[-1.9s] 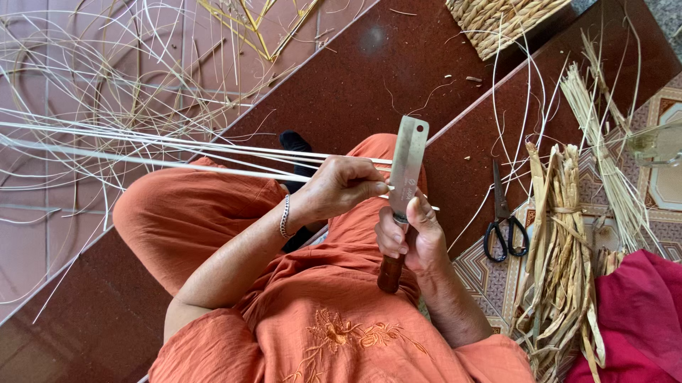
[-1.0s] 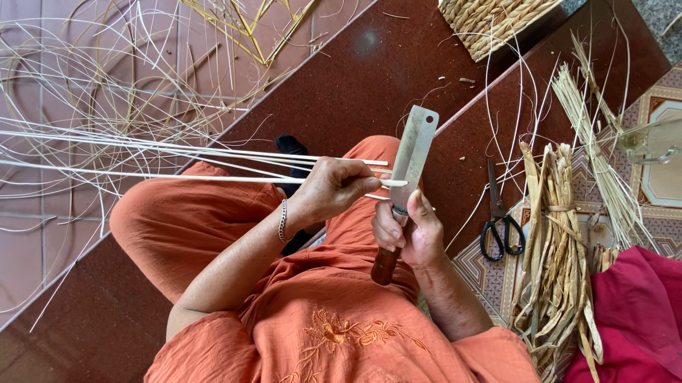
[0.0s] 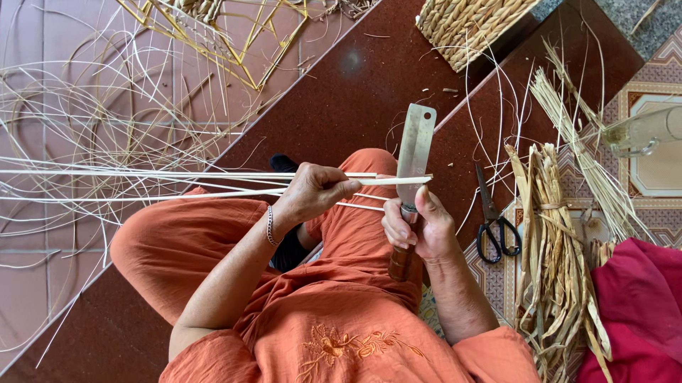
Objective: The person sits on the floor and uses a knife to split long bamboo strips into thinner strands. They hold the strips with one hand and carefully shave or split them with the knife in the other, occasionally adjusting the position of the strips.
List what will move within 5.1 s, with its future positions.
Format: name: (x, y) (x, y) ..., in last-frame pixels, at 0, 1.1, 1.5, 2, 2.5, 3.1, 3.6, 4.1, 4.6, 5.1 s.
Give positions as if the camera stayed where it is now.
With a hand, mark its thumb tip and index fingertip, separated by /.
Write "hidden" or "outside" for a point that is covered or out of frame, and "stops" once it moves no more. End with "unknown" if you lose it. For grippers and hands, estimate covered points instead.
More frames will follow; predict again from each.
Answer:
cleaver knife with wooden handle: (410, 186) (394, 173) (364, 148) (372, 154) (384, 150) (414, 163) (426, 180) (395, 194) (375, 204) (373, 213)
long pale bamboo strip: (224, 177) (234, 176) (214, 176) (212, 185) (211, 182) (204, 170) (208, 179) (174, 200) (169, 201) (166, 197)
left hand: (357, 186)/(351, 188) (377, 175)/(362, 142) (369, 141)/(360, 134) (297, 122)/(303, 124) (300, 113)/(305, 106) (330, 149)/(327, 149) (329, 161)/(324, 159) (352, 181)/(354, 168) (349, 192)/(356, 179) (346, 208)/(349, 195)
right hand: (431, 188)/(388, 195) (403, 175)/(373, 174) (376, 146)/(362, 158) (388, 135)/(361, 142) (410, 142)/(371, 137) (430, 162)/(391, 135) (447, 179)/(405, 157) (413, 198)/(378, 172) (400, 203)/(363, 180) (404, 220)/(374, 204)

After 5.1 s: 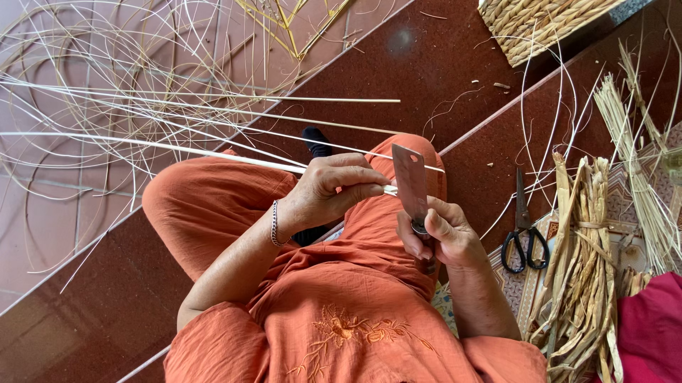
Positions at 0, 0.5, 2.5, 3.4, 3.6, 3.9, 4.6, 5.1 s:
cleaver knife with wooden handle: (416, 204) (417, 196) (493, 199) (538, 224) stops
black-handled scissors: (523, 227) (523, 227) (523, 227) (523, 227) (523, 227) (523, 227) (509, 223) (501, 222)
long pale bamboo strip: (202, 153) (201, 158) (235, 24) (395, 153) (445, 152) (414, 156) (383, 149) (378, 149)
left hand: (379, 193)/(384, 181) (381, 194)/(386, 162) (241, 57)/(242, 44) (189, 142)/(190, 125) (307, 146)/(319, 124) (411, 159)/(414, 150) (384, 149)/(380, 144) (381, 149)/(376, 145)
right hand: (437, 215)/(408, 194) (436, 200)/(402, 185) (459, 215)/(491, 194) (505, 145)/(498, 143) (429, 150)/(419, 153) (419, 166)/(415, 166) (503, 247)/(524, 234) (516, 236)/(493, 211)

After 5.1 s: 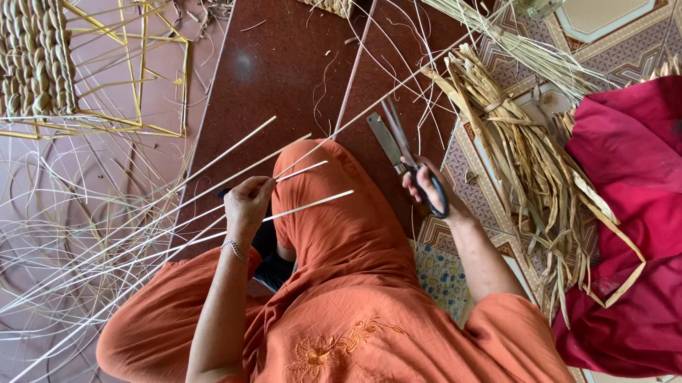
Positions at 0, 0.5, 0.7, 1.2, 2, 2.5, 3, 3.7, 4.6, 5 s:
cleaver knife with wooden handle: (394, 155) (394, 155) (394, 155) (394, 155) (394, 155) (394, 155) (394, 155) (394, 155) (394, 155) (366, 200)
black-handled scissors: (412, 165) (388, 161) (389, 161) (389, 166) (378, 191) (381, 193) (378, 193) (378, 195) (429, 128) (428, 136)
long pale bamboo strip: (272, 183) (273, 187) (274, 186) (275, 186) (298, 193) (294, 195) (297, 195) (296, 197) (106, 261) (68, 321)
left hand: (273, 182)/(269, 181) (276, 190)/(271, 190) (277, 190)/(273, 189) (278, 189)/(274, 187) (352, 159)/(352, 156) (350, 161)/(352, 157) (353, 163)/(355, 159) (350, 164)/(352, 160) (226, 181)/(223, 178) (203, 204)/(199, 202)
right hand: (425, 171)/(404, 159) (377, 167)/(378, 169) (376, 168)/(378, 171) (384, 185)/(380, 173) (370, 206)/(369, 192) (376, 210)/(371, 195) (371, 211)/(368, 196) (366, 205)/(369, 195) (426, 147)/(432, 136) (399, 186)/(396, 163)

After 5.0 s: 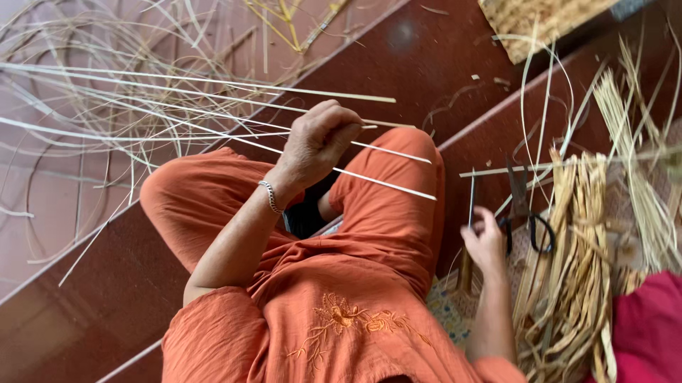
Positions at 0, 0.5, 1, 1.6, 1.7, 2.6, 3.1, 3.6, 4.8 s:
cleaver knife with wooden handle: (470, 226) (462, 179) (367, 163) (373, 166) (373, 167) (379, 172) (481, 179) (544, 236) (586, 286)
long pale bamboo strip: (192, 138) (148, 142) (140, 137) (155, 131) (155, 131) (168, 128) (251, 132) (339, 162) (495, 216)
left hand: (357, 129)/(356, 125) (347, 137)/(345, 129) (347, 137)/(344, 130) (354, 143)/(352, 135) (354, 144)/(351, 137) (364, 154)/(361, 147) (386, 153)/(382, 146) (460, 194)/(459, 188) (530, 242)/(528, 233)
right hand: (465, 226)/(476, 206) (472, 210)/(459, 167) (400, 162)/(362, 122) (405, 164)/(362, 138) (404, 166)/(363, 140) (409, 172)/(373, 152) (502, 185)/(443, 144) (546, 236)/(497, 196) (573, 282)/(538, 234)

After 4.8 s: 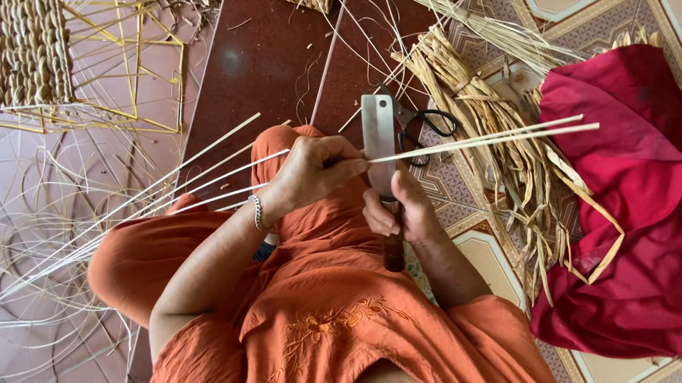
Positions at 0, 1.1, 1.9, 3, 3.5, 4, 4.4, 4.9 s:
cleaver knife with wooden handle: (384, 176) (340, 181) (333, 176) (347, 154) (290, 188) (285, 173) (268, 183) (262, 201)
long pale bamboo strip: (320, 172) (304, 181) (298, 180) (279, 182) (275, 184) (252, 186) (242, 188) (260, 192)
left hand: (361, 170)/(359, 163) (315, 184)/(315, 179) (298, 187)/(298, 184) (264, 193)/(264, 192) (273, 190)/(273, 188) (233, 204)/(232, 203) (234, 201)/(234, 199) (249, 200)/(247, 198)
right hand: (404, 174)/(362, 159) (359, 172)/(321, 170) (352, 169)/(314, 168) (362, 150)/(314, 145) (304, 175)/(275, 179) (296, 164)/(257, 168) (277, 170)/(248, 177) (271, 188)/(243, 189)

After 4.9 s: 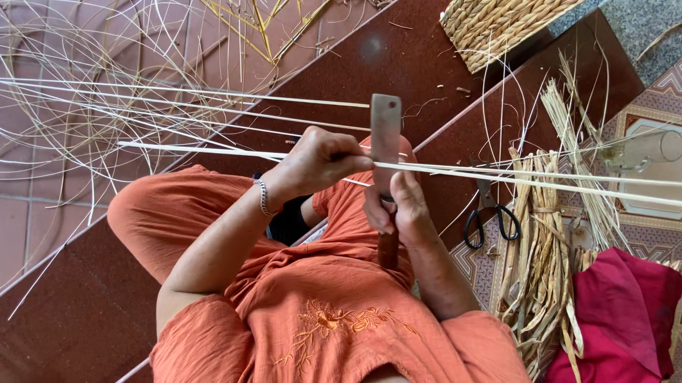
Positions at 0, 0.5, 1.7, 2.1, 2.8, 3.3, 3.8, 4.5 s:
cleaver knife with wooden handle: (385, 176) (455, 174) (399, 183) (434, 172) (358, 140) (358, 162) (310, 169) (355, 207)
long pale bamboo strip: (384, 165) (384, 161) (411, 171) (412, 157) (431, 155) (441, 169) (465, 170) (371, 102)
left hand: (365, 163)/(361, 159) (360, 161)/(358, 157) (375, 169)/(358, 169) (337, 154)/(328, 153) (409, 163)/(410, 125) (450, 177)/(461, 167) (494, 186)/(512, 175) (314, 90)/(315, 87)
right hand: (407, 173)/(371, 152) (470, 184)/(427, 158) (421, 175)/(382, 171) (452, 166)/(405, 153) (389, 159)/(361, 156) (372, 167)/(347, 144) (326, 175)/(312, 156) (363, 199)/(339, 184)

